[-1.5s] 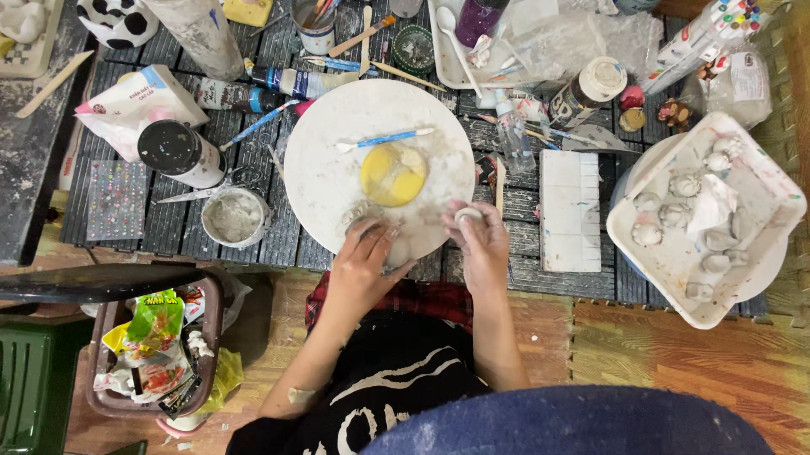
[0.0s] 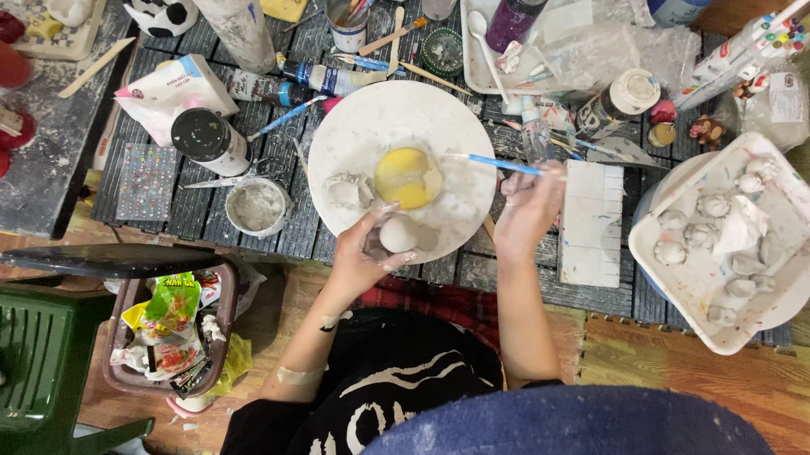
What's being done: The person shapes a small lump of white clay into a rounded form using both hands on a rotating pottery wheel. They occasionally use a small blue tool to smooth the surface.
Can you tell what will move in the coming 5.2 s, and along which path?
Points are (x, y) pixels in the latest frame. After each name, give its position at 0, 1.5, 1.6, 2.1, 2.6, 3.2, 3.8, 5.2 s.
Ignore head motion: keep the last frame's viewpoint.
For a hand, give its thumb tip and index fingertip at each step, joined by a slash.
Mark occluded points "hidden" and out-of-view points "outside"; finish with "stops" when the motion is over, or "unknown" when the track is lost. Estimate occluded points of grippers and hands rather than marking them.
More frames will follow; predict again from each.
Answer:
rounded white clay ball: (399, 234) (412, 258) (414, 261) (414, 261) (407, 250) (410, 249) (415, 252) (397, 233)
light blue sculpting tool with white tips: (504, 164) (466, 232) (462, 235) (459, 230) (468, 237) (465, 232) (481, 201) (450, 161)
left hand: (414, 255)/(399, 207) (418, 288)/(420, 237) (419, 288)/(421, 238) (419, 286)/(422, 236) (421, 273)/(412, 229) (428, 267)/(413, 227) (429, 270)/(417, 230) (407, 253)/(398, 209)
right hand: (551, 170)/(546, 165) (530, 171)/(506, 189) (516, 176)/(495, 194) (505, 166)/(488, 185) (529, 183)/(505, 196) (524, 191)/(506, 200) (535, 145)/(516, 157) outside

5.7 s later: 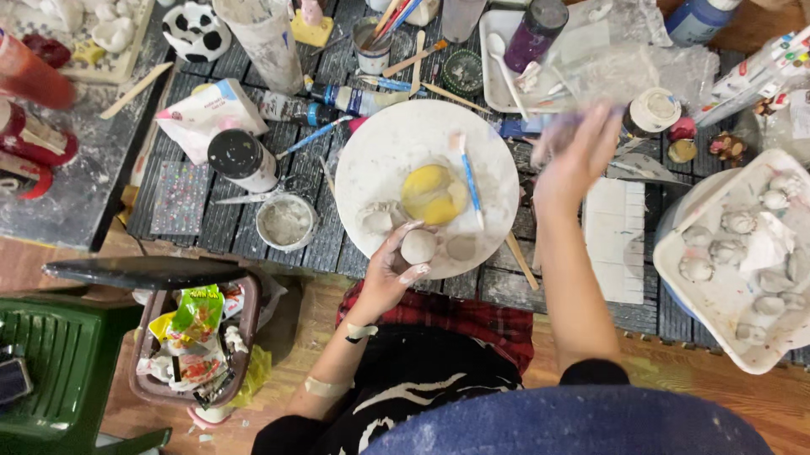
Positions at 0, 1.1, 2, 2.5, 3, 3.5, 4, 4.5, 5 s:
rounded white clay ball: (418, 246) (431, 255) (429, 257) (427, 254) (428, 257) (425, 265) (407, 232) (428, 245) (442, 248)
small hollow clay piece: (462, 248) (462, 248) (462, 248) (462, 248) (462, 248) (462, 248) (462, 248) (505, 253) (467, 248)
thin dark blue paintbrush: (547, 124) (509, 192) (498, 231) (487, 283) (540, 272) (484, 3) outside outside hidden
left hand: (430, 267)/(420, 222) (441, 282)/(438, 234) (438, 282)/(436, 235) (437, 280)/(433, 233) (435, 282)/(435, 235) (436, 287)/(433, 244) (415, 246)/(409, 210) (441, 264)/(430, 222) (453, 267)/(441, 228)
right hand: (602, 113)/(581, 113) (540, 162)/(530, 169) (537, 214)/(533, 213) (495, 291)/(493, 291) (580, 264)/(567, 265) (493, 4)/outside (474, 183)/(469, 174) (481, 237)/(491, 232) (455, 254)/(463, 237)

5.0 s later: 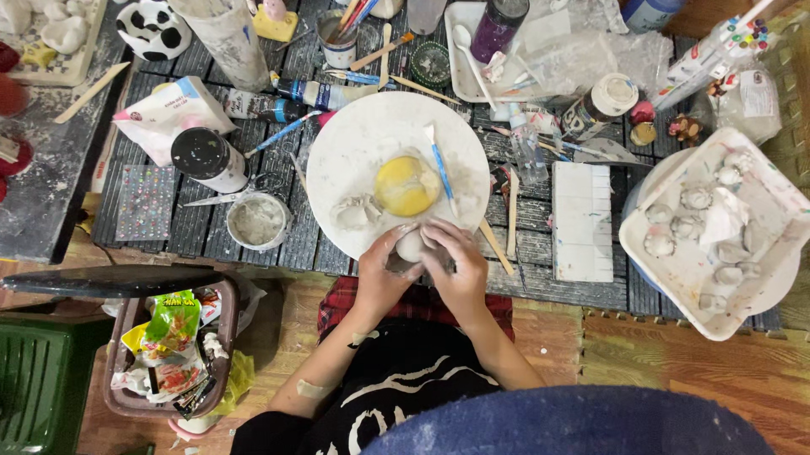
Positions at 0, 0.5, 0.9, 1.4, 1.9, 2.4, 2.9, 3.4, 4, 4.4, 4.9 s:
rounded white clay ball: (411, 245) (416, 249) (415, 248) (421, 249) (424, 229) (426, 227) (429, 229) (433, 232) (442, 235) (436, 233) (430, 235)
left hand: (425, 264)/(410, 225) (429, 270)/(414, 228) (429, 268)/(417, 228) (438, 272)/(425, 223) (419, 240)/(419, 211) (416, 235)/(418, 211) (410, 237)/(421, 216) (432, 261)/(428, 220) (433, 262)/(425, 224) (437, 264)/(426, 218) (433, 261)/(431, 224)
right hand: (425, 250)/(430, 233) (439, 256)/(432, 243) (431, 261)/(455, 217) (441, 251)/(424, 221) (437, 238)/(424, 201) (430, 232)/(422, 199) (437, 234)/(417, 203) (427, 243)/(418, 206) (434, 240)/(422, 213) (458, 218)/(425, 205) (441, 223)/(420, 201)

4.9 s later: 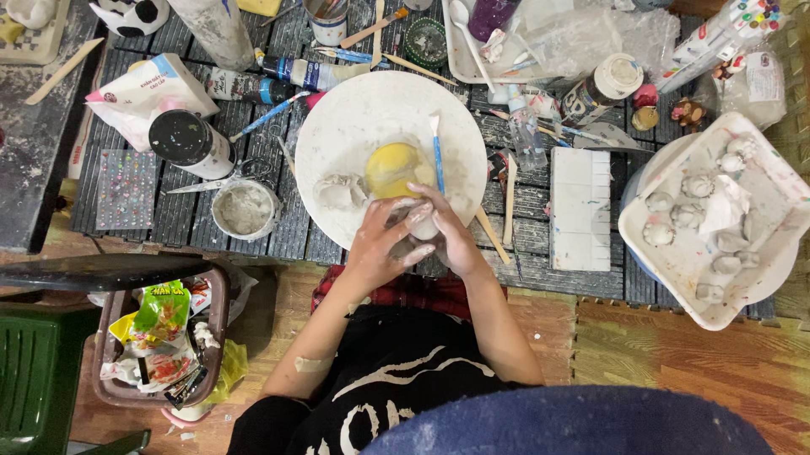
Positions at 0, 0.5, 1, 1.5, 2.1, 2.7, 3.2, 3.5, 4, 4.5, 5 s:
rounded white clay ball: (424, 224) (421, 228) (418, 233) (418, 237) (418, 236) (416, 240) (412, 243) (412, 246) (414, 243) (419, 233) (422, 218)
left hand: (427, 250)/(425, 212) (429, 252)/(418, 209) (423, 250)/(419, 217) (412, 237)/(417, 214) (428, 257)/(418, 213) (420, 250)/(421, 219) (419, 250)/(418, 222) (408, 232)/(417, 220) (409, 232)/(419, 216) (405, 222)/(418, 208) (428, 249)/(419, 196)
right hand: (435, 211)/(413, 187) (433, 213)/(410, 192) (426, 224)/(407, 202) (426, 231)/(408, 202) (444, 225)/(402, 201) (432, 226)/(409, 212) (426, 229)/(405, 212) (423, 229)/(405, 212) (430, 223)/(408, 208) (414, 247)/(413, 189) (423, 228)/(429, 170)

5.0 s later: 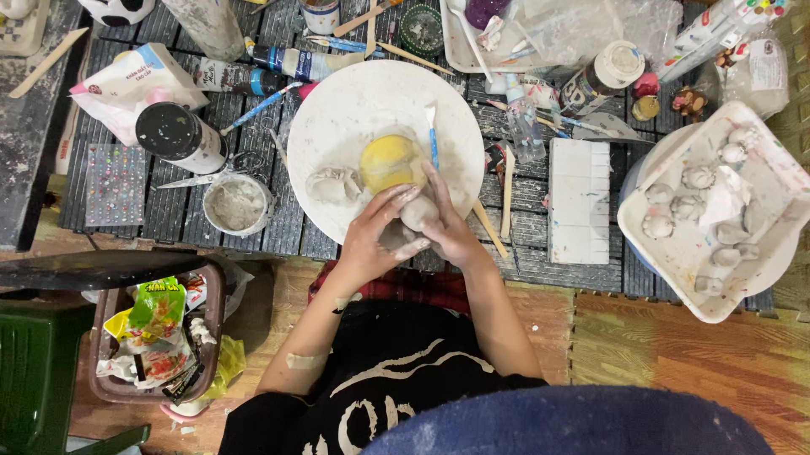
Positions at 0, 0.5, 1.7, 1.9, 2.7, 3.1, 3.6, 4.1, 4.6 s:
rounded white clay ball: (420, 212) (433, 220) (425, 217) (417, 217) (417, 221) (420, 220) (501, 226) (633, 306) (647, 323)
left hand: (426, 245)/(417, 190) (434, 261)/(427, 200) (426, 242)/(419, 197) (413, 229)/(410, 198) (410, 226)/(410, 201) (408, 228)/(412, 198) (495, 251)/(506, 203) (618, 326)/(672, 294) (626, 344)/(679, 316)
right hand: (421, 223)/(428, 163) (421, 225)/(424, 166) (463, 190)/(416, 171) (435, 207)/(411, 175) (429, 203)/(401, 187) (435, 199)/(404, 187) (506, 241)/(510, 185) (618, 314)/(660, 275) (666, 343)/(656, 288)

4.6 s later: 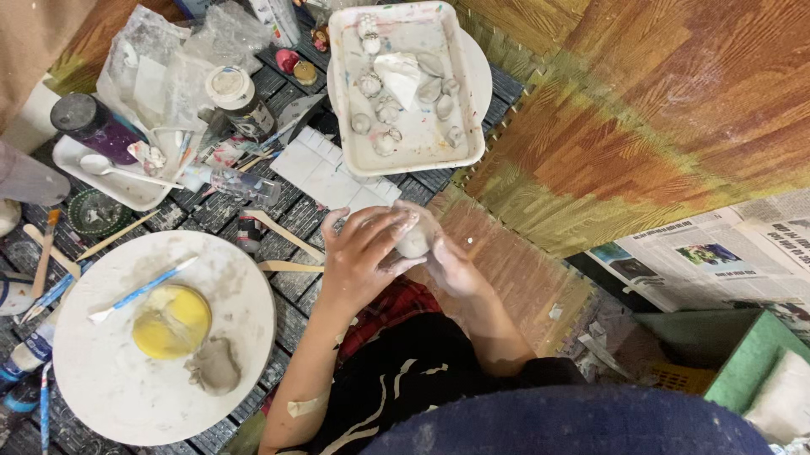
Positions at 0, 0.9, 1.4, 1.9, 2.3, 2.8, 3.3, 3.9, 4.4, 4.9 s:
rounded white clay ball: (411, 240) (423, 247) (417, 253) (418, 241) (415, 245) (408, 263) (411, 266) (400, 270) (394, 278) (387, 276)
left hand: (422, 264)/(406, 222) (418, 271)/(420, 232) (418, 281)/(410, 233) (414, 266)/(404, 254) (419, 273)/(401, 251) (416, 290)/(405, 241) (406, 265)/(400, 247) (411, 299)/(410, 253) (402, 311)/(407, 257) (392, 307)/(398, 255)
right hand: (429, 240)/(400, 205) (409, 274)/(402, 224) (420, 275)/(404, 223) (447, 242)/(409, 211) (444, 248)/(405, 213) (443, 260)/(391, 238) (443, 245)/(390, 270) (408, 284)/(389, 254) (408, 294)/(386, 254) (400, 290)/(379, 264)

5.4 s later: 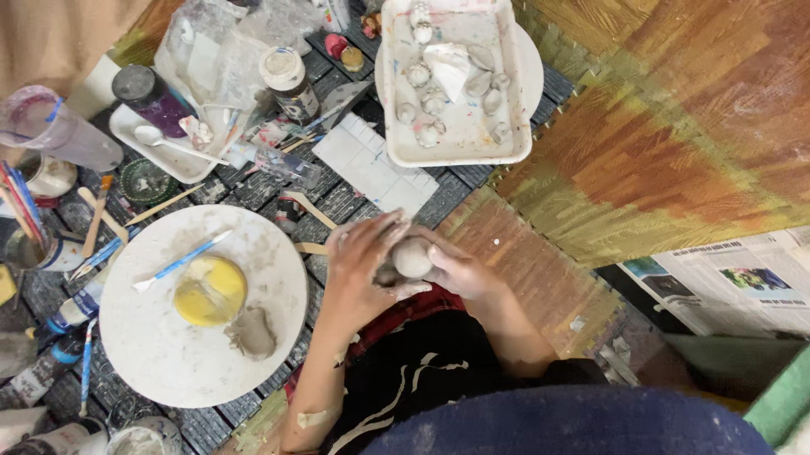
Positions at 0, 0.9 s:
rounded white clay ball: (411, 258) (289, 272)
left hand: (422, 287)/(403, 226) (310, 301)/(268, 262)
right hand: (428, 249)/(400, 222) (305, 283)/(283, 237)

